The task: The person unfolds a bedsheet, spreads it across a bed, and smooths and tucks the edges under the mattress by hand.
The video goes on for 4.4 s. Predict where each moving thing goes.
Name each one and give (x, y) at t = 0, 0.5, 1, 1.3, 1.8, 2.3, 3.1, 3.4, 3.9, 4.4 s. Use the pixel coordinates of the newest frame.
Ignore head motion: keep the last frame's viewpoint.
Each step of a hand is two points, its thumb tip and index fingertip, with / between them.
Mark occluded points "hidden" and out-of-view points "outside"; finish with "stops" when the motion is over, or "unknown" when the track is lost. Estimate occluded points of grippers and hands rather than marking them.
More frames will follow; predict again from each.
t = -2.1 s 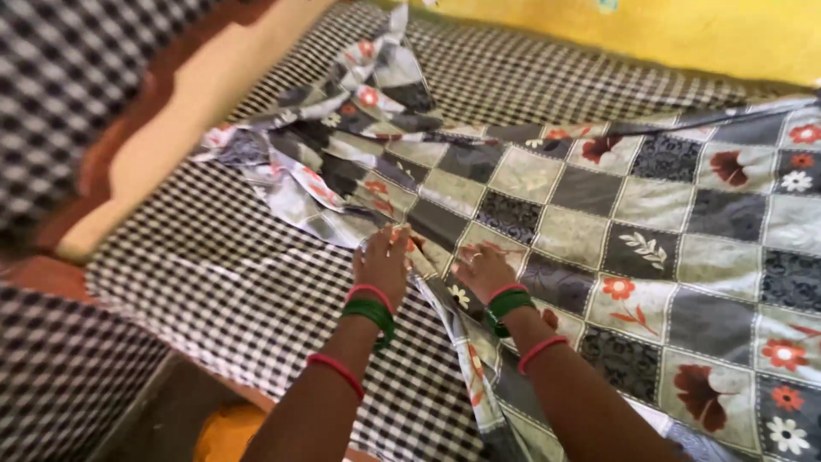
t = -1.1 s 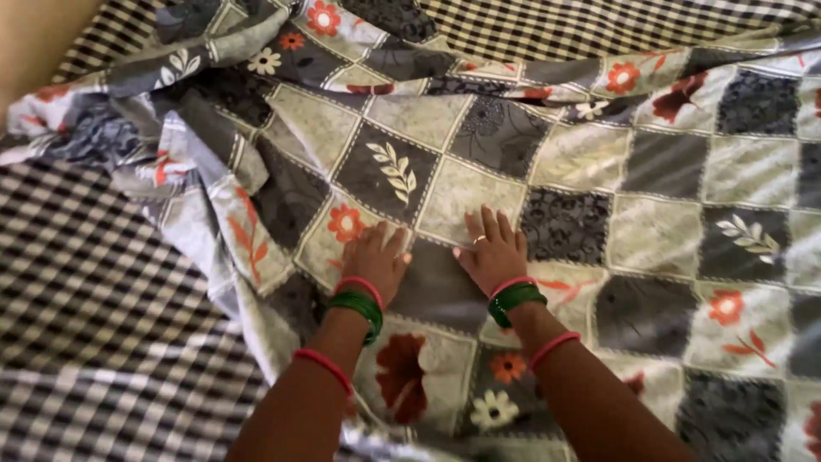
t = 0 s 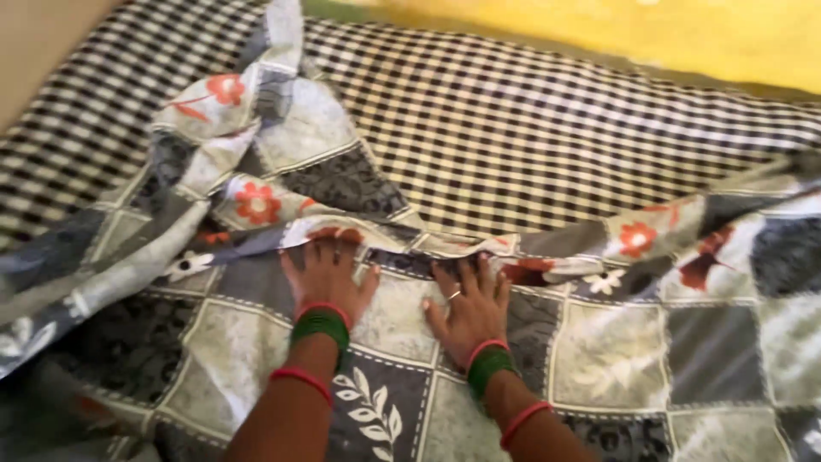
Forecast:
grey floral patchwork bedsheet: (410, 327) (375, 309) (419, 268) (433, 240) (419, 216) (408, 198) (402, 174) (392, 156) (392, 161) (405, 136)
left hand: (375, 268)/(346, 232) (376, 275)/(357, 237) (387, 278)/(372, 233) (410, 218)/(384, 178) (396, 205)/(379, 169) (398, 208)/(381, 173) (352, 75)/(331, 50) (364, 74)/(336, 36) (369, 99)/(347, 72) (365, 111)/(345, 77)
right hand: (424, 303)/(436, 263) (411, 201)/(416, 193) (430, 191)/(441, 160) (454, 178)/(461, 168) (441, 115)/(444, 103) (431, 105)/(429, 87) (422, 97)/(431, 68) (421, 98)/(426, 73) (437, 74)/(440, 72) (403, 43)/(398, 35)

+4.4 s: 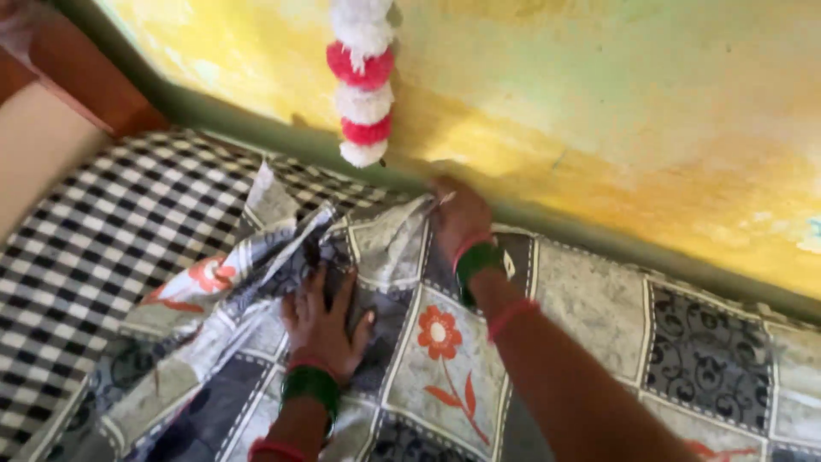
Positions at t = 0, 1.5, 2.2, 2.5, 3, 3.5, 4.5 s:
grey floral patchwork bedsheet: (417, 353) (365, 311) (350, 310) (312, 299) (262, 261) (193, 224) (134, 242)
left hand: (370, 314)/(350, 269) (197, 184)/(130, 153) (316, 214)/(308, 184) (287, 204)/(274, 171) (247, 173)/(239, 147) (189, 147)/(181, 124) (56, 127)/(40, 112)
right hand: (434, 208)/(430, 189) (405, 232)/(410, 205) (411, 232)/(413, 202) (367, 233)/(360, 203) (271, 161)/(279, 146) (220, 132)/(233, 120) (68, 126)/(50, 85)

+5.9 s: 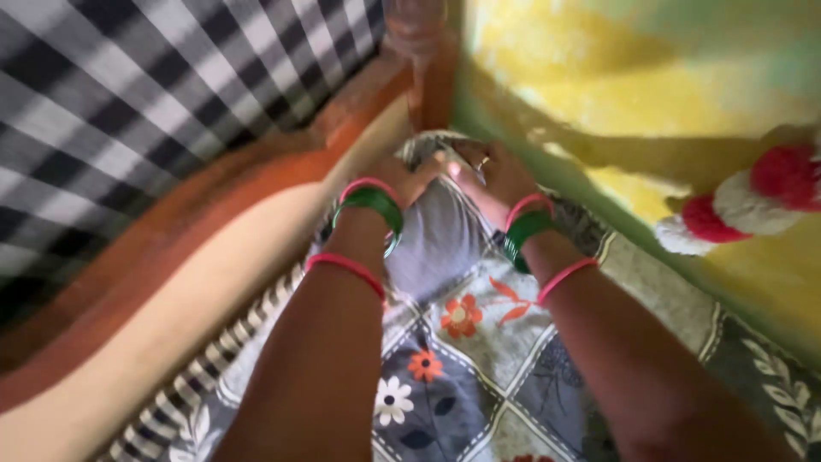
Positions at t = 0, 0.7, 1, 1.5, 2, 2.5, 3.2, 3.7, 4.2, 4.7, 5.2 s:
grey floral patchwork bedsheet: (462, 340) (457, 318) (467, 313) (507, 314) (606, 341) (685, 441) outside outside outside outside outside
left hand: (434, 162)/(392, 169) (396, 157)/(380, 154) (391, 160)/(379, 159) (462, 152)/(457, 130) (512, 166)/(510, 145) (717, 260)/(688, 241) outside outside outside outside outside
right hand: (442, 167)/(459, 145) (481, 133)/(485, 137) (446, 186)/(465, 142) (520, 207)/(522, 183) (670, 259)/(680, 243) (728, 290)/(706, 269) outside outside outside outside outside

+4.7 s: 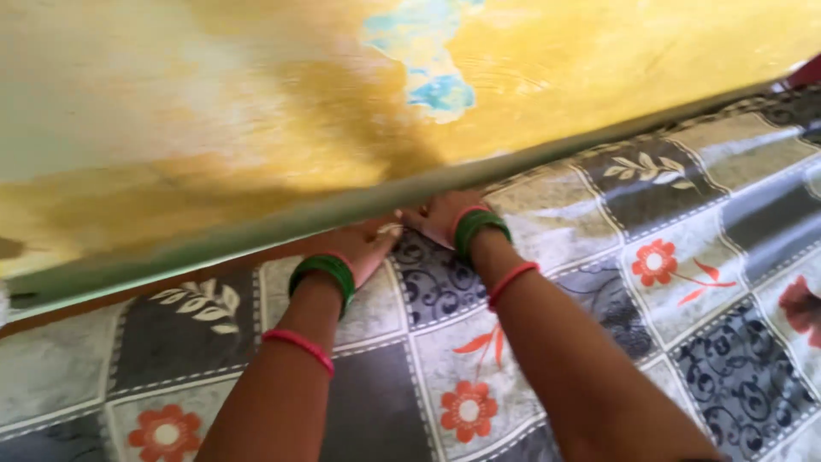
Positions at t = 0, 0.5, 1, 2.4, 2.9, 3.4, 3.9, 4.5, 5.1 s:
grey floral patchwork bedsheet: (475, 327) (547, 302) (613, 251) outside outside outside outside outside outside
left hand: (395, 236)/(384, 222) (394, 199)/(385, 203) (554, 178)/(552, 153) (777, 66)/(768, 48) outside/(815, 18) outside/(810, 18) outside outside outside
right hand: (400, 218)/(423, 209) (524, 161)/(532, 157) (528, 143)/(531, 145) (736, 79)/(734, 88) outside outside outside outside outside

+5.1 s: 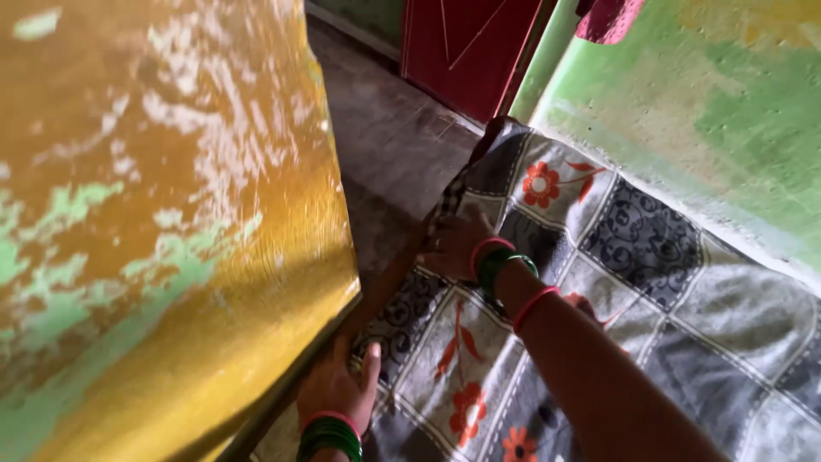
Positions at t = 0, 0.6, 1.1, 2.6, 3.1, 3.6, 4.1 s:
grey floral patchwork bedsheet: (590, 314) (580, 273) (600, 206) (573, 241) (615, 221) (618, 220) (634, 224)
left hand: (375, 348)/(346, 336) (382, 308)/(358, 293) (464, 202)/(446, 173) (466, 145)/(459, 147) (502, 127)/(483, 137) (490, 130)/(474, 133) (495, 176)/(482, 158)
right hand: (415, 270)/(415, 256) (440, 208)/(449, 202) (455, 165)/(460, 162) (534, 112)/(525, 110) (526, 93)/(530, 101) (520, 132)/(525, 122) (513, 158)/(512, 142)

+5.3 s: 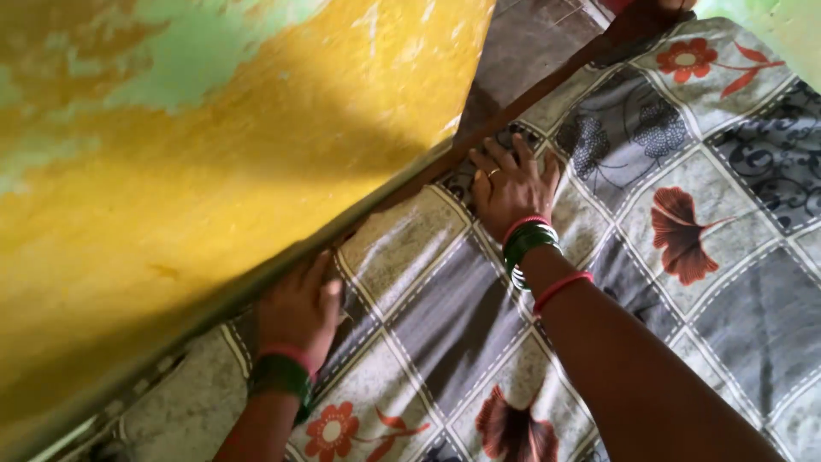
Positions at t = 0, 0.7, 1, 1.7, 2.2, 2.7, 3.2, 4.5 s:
grey floral patchwork bedsheet: (552, 295) outside outside outside outside outside outside outside
left hand: (343, 281)/(335, 245) (177, 401)/(172, 376) (136, 399)/(126, 400) outside outside outside outside outside
right hand: (479, 176)/(475, 152) (232, 360)/(234, 335) (220, 370)/(222, 343) (158, 406)/(173, 393) outside outside outside outside

